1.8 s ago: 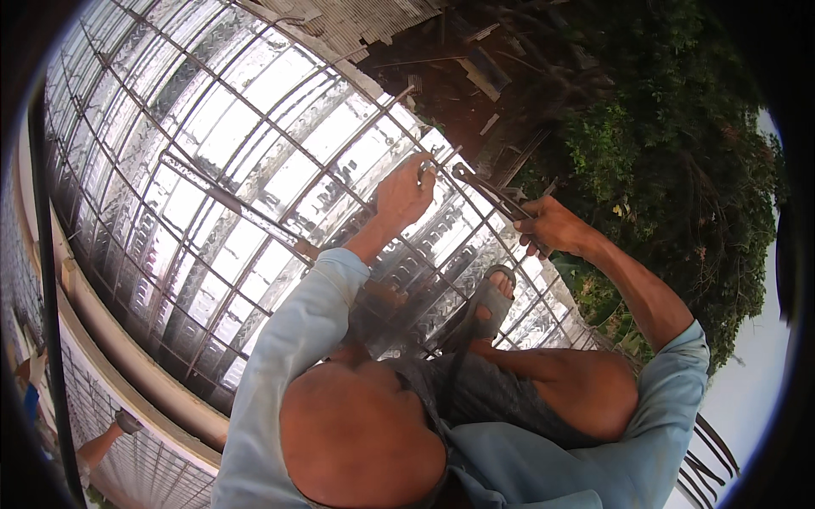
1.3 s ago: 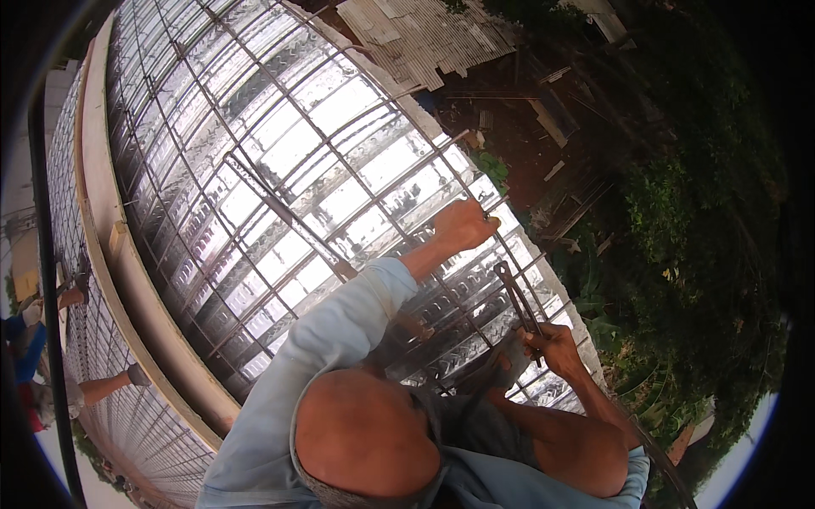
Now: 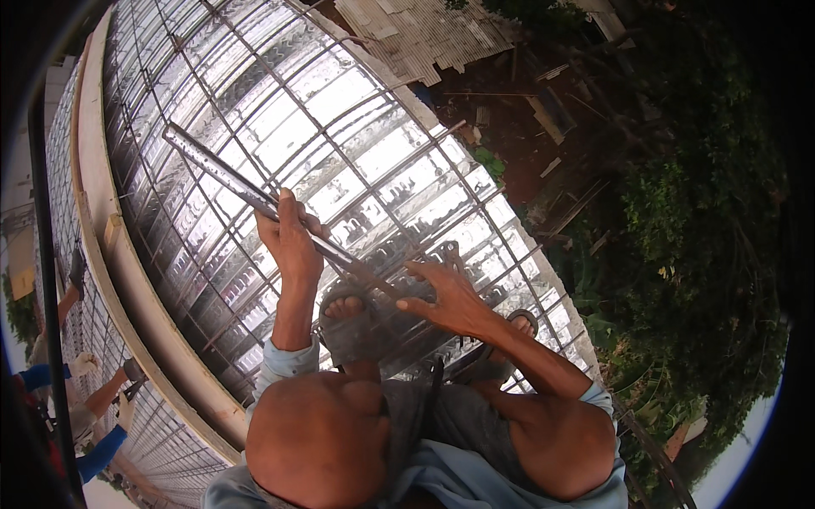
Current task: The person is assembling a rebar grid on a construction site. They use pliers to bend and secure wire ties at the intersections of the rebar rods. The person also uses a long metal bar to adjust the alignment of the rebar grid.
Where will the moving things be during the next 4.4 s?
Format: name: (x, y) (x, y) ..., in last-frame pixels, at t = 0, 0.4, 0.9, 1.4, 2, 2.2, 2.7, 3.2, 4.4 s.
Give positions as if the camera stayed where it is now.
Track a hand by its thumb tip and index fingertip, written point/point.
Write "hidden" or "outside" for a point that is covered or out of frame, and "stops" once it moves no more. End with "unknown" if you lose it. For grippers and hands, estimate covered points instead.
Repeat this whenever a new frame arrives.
long shiny metal pipe: (274, 214) (411, 153) (601, 198) (636, 224) (601, 158) (591, 149) (584, 148) (571, 156) (552, 160)
left hand: (285, 191)/(287, 202) (439, 173)/(439, 161) (376, 172)/(349, 177) (365, 176)/(357, 191) (355, 177)/(345, 193) (353, 176)/(342, 193) (350, 178)/(340, 194) (348, 176)/(338, 193) (333, 178)/(326, 198)
right hand: (404, 299)/(412, 265) (481, 267)/(490, 267) (627, 313)/(644, 333) (676, 240)/(686, 229) (643, 158)/(643, 144) (633, 146)/(635, 132) (621, 142)/(622, 127) (612, 150)/(607, 136) (600, 164)/(603, 153)

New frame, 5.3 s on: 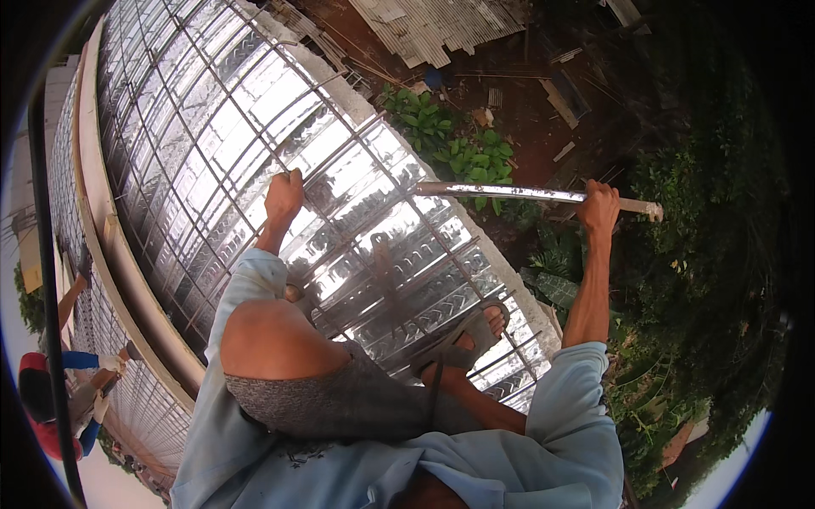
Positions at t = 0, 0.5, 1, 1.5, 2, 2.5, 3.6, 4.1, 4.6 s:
long shiny metal pipe: (541, 195) (538, 175) (490, 160) (445, 150) (539, 161) (543, 180) (497, 271) (564, 283) (573, 171)
left hand: (297, 169)/(293, 188) (294, 170)/(291, 189) (302, 160)/(293, 172) (281, 166)/(276, 183) (293, 164)/(286, 179) (292, 161)/(285, 174) (297, 157)/(291, 165) (301, 160)/(295, 167) (290, 159)/(283, 170)
right hand: (583, 202)/(589, 194) (605, 180)/(600, 164) (620, 177)/(632, 171) (611, 176)/(615, 173) (604, 183)/(622, 172) (599, 204)/(620, 199) (517, 342)/(536, 357) (592, 344)/(611, 354) (637, 233)/(646, 233)

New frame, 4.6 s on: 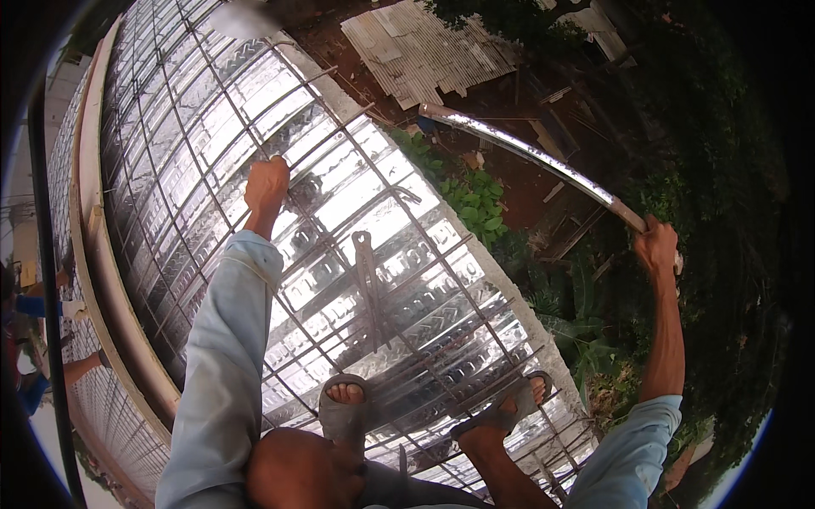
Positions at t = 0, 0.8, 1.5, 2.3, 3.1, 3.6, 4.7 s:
long shiny metal pipe: (564, 172) (509, 86) (490, 74) (503, 121) (505, 159) (484, 210) (572, 243)
left hand: (274, 159)/(266, 174) (272, 168)/(270, 186) (277, 163)/(276, 181) (275, 162)/(273, 178) (279, 163)/(277, 178) (277, 160)/(276, 175) (283, 159)/(284, 172)
right hand: (637, 227)/(646, 227) (590, 74)/(590, 69) (557, 47)/(557, 42) (584, 126)/(587, 128) (572, 198)/(595, 203) (538, 271)/(562, 282) (642, 320)/(657, 322)

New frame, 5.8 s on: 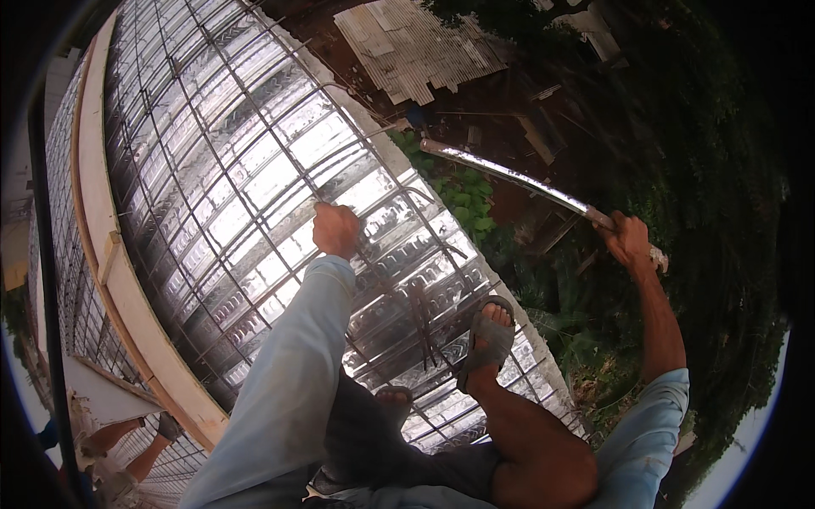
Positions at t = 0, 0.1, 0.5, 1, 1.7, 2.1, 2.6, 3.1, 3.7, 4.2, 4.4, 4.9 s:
long shiny metal pipe: (554, 193) (545, 172) (530, 129) (506, 103) (492, 118) (494, 131) (504, 165) (497, 165) (488, 210) (495, 211) (486, 227) (491, 226)
right hand: (599, 227)/(613, 226) (596, 198)/(610, 196) (587, 143)/(598, 136) (557, 100)/(563, 93) (534, 121)/(555, 119) (535, 139)/(557, 138) (537, 188)/(561, 194) (568, 196)/(588, 201) (543, 267)/(565, 280) (547, 278)/(564, 291) (524, 303)/(543, 320) (535, 299)/(549, 304)

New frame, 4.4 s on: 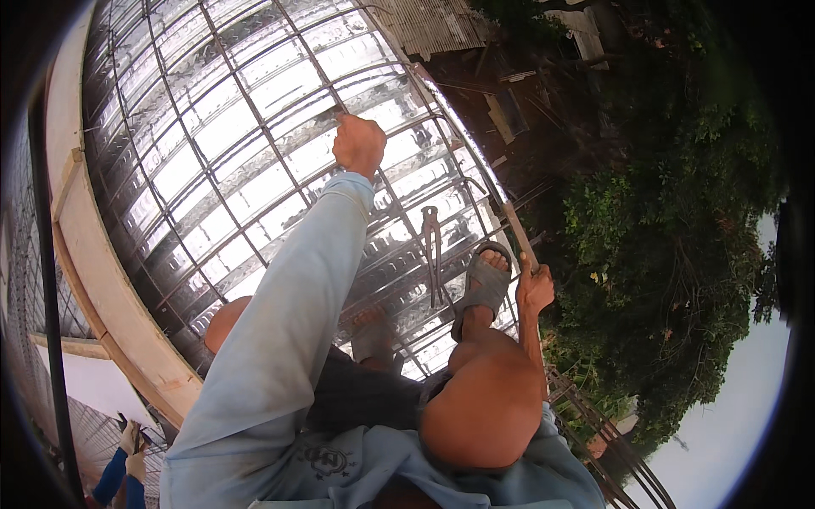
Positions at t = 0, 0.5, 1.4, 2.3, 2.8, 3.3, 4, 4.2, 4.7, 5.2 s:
long shiny metal pipe: (492, 179) (492, 180) (536, 134) (487, 22) (525, 28) (490, 18) outside outside outside outside
left hand: (364, 126)/(354, 129) (360, 129)/(350, 134) (344, 129)/(333, 135) (349, 138)/(337, 140) (372, 94)/(351, 84) outside outside outside (305, 8)/(282, 3) (294, 5)/(281, 6)
right hand: (524, 254)/(536, 274) (528, 255)/(539, 261) (537, 233)/(539, 243) (551, 69)/(559, 71) (609, 94)/(620, 97) (647, 98)/(656, 86) outside outside outside outside

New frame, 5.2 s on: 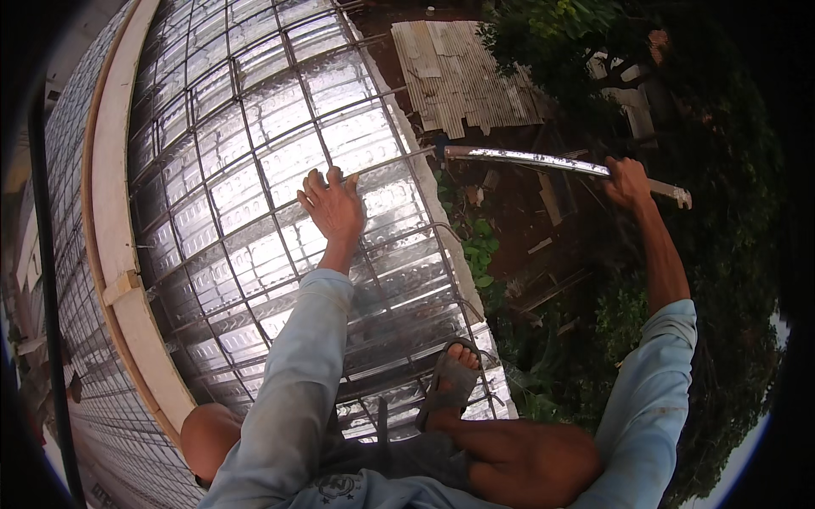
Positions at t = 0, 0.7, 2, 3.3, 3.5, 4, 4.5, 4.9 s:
long shiny metal pipe: (573, 165) (546, 141) (534, 149) (526, 209) (517, 202) (512, 229) (511, 240) (515, 240)
left hand: (353, 178)/(338, 172) (349, 182)/(340, 171) (368, 242)/(351, 262) (368, 235)/(356, 255) (363, 235)/(350, 256) (364, 233)/(346, 255) (367, 235)/(356, 257) (372, 239)/(360, 257)
right hand: (609, 179)/(612, 171) (580, 147)/(584, 139) (578, 161)/(584, 153) (577, 245)/(582, 236) (569, 250)/(583, 248) (555, 281)/(569, 293) (551, 296)/(566, 298) (556, 300)/(574, 311)

